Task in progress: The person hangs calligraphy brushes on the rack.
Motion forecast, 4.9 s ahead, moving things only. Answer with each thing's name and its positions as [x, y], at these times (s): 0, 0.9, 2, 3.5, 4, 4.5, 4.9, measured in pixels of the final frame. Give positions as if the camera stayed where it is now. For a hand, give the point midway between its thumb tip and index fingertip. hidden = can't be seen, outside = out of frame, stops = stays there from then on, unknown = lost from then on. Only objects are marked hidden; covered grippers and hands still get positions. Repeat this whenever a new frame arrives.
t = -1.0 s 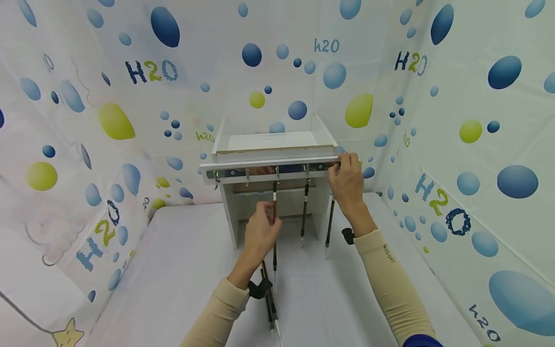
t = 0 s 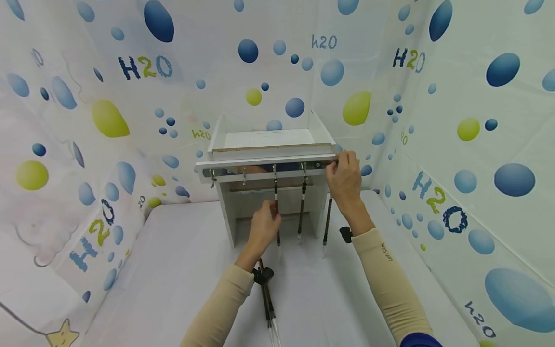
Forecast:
dark calligraphy brush with white tip: [265, 300] [265, 300] [265, 300] [263, 297] [261, 294] [259, 293] [256, 285]
left hand: [270, 209] [271, 207] [244, 236] [253, 278] [253, 281] [252, 280] [250, 273]

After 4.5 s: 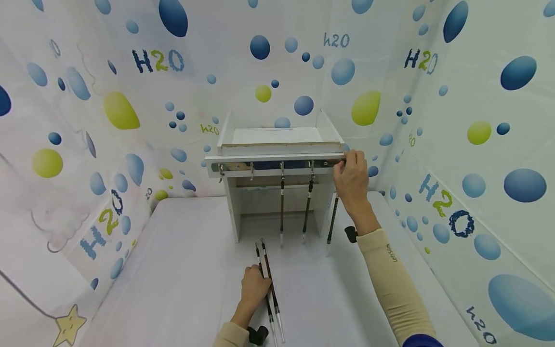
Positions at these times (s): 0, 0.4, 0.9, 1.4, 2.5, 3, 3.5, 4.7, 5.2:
dark calligraphy brush with white tip: [264, 288] [261, 280] [259, 271] [257, 258] [250, 234] [249, 234] [248, 232] [252, 222] [254, 215]
left hand: [256, 275] [255, 268] [252, 260] [252, 246] [244, 224] [242, 223] [242, 220] [247, 220] [248, 217]

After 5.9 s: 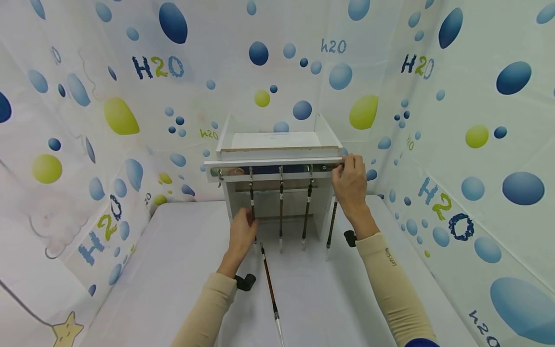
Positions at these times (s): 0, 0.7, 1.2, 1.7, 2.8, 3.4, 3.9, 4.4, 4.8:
reddish-brown calligraphy brush with white tip: [271, 294] [271, 294] [271, 294] [271, 294] [273, 294] [274, 294] [271, 284] [269, 273] [267, 263]
left hand: [248, 216] [248, 215] [245, 228] [255, 254] [264, 276] [264, 276] [264, 271] [262, 259] [261, 250]

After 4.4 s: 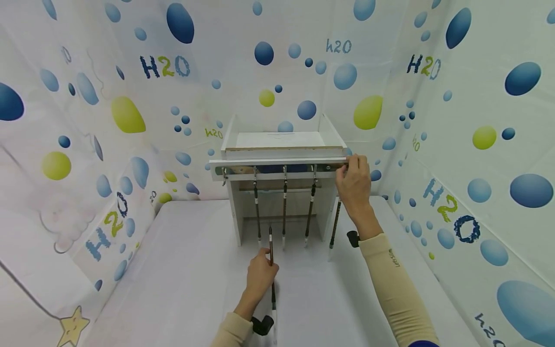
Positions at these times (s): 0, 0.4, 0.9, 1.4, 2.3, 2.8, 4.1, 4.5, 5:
reddish-brown calligraphy brush with white tip: [272, 272] [270, 261] [261, 249] [243, 238] [233, 237] [231, 234] [230, 219] stops
left hand: [265, 258] [264, 249] [254, 237] [237, 231] [225, 229] [224, 226] [224, 220] stops

